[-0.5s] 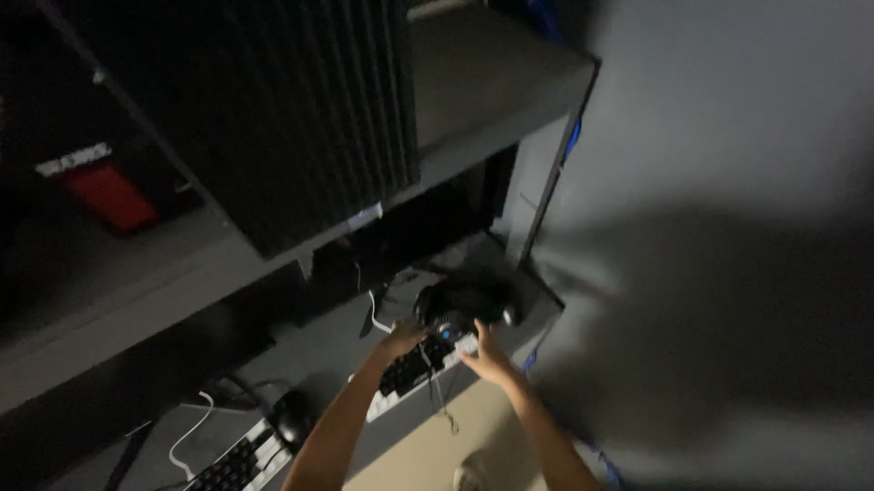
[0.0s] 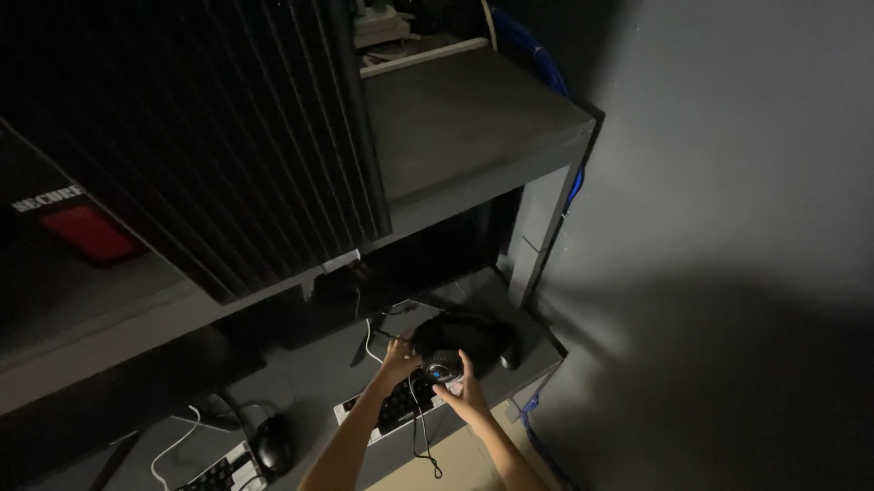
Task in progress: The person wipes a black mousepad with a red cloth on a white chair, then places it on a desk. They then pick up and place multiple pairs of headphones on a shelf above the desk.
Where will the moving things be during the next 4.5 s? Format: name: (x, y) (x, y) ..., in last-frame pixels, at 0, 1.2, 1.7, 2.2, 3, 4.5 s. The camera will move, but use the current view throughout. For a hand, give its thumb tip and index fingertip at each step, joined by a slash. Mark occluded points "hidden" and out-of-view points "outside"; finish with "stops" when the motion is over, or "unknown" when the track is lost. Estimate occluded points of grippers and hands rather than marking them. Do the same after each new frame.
black over-ear headphones: (456, 346) (477, 327) (530, 208) (445, 99) (437, 98) hidden
left hand: (422, 359)/(408, 326) (444, 360)/(431, 327) (486, 295)/(449, 239) (473, 175)/(406, 103) (470, 327)/(468, 286) outside
right hand: (435, 386)/(461, 347) (494, 367)/(506, 332) (576, 277)/(611, 242) (487, 121)/(522, 70) (510, 324)/(526, 282) outside

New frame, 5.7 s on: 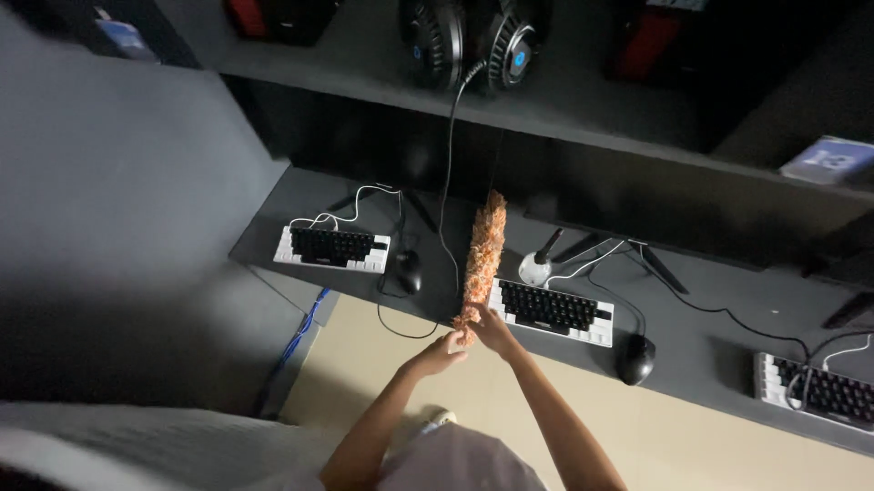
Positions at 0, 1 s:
orange fluffy duster: (482, 266) (487, 298)
right hand: (467, 323)/(468, 302) (485, 334)/(487, 331)

